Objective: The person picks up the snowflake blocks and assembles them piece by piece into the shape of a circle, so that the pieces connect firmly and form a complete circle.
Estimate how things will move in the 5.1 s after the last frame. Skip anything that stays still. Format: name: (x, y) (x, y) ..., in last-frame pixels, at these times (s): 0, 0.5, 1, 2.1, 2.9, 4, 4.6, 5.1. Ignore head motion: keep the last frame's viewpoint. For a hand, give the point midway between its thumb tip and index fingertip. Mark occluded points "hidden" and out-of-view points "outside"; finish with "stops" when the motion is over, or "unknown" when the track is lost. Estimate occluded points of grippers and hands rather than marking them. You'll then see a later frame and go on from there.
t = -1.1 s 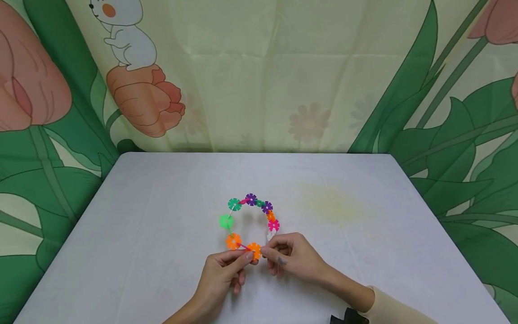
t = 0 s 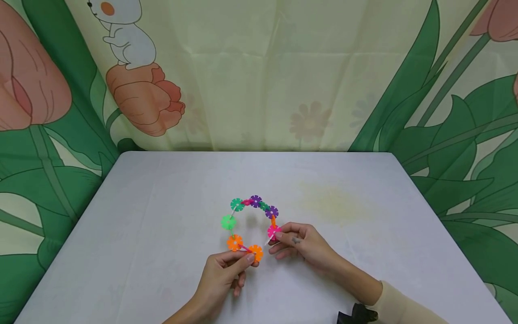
left hand: (258, 258) (257, 258) (256, 257) (254, 255) (254, 258) (255, 258) (256, 257) (244, 240)
right hand: (276, 239) (275, 243) (274, 245) (273, 245) (272, 248) (272, 250) (273, 249) (281, 241)

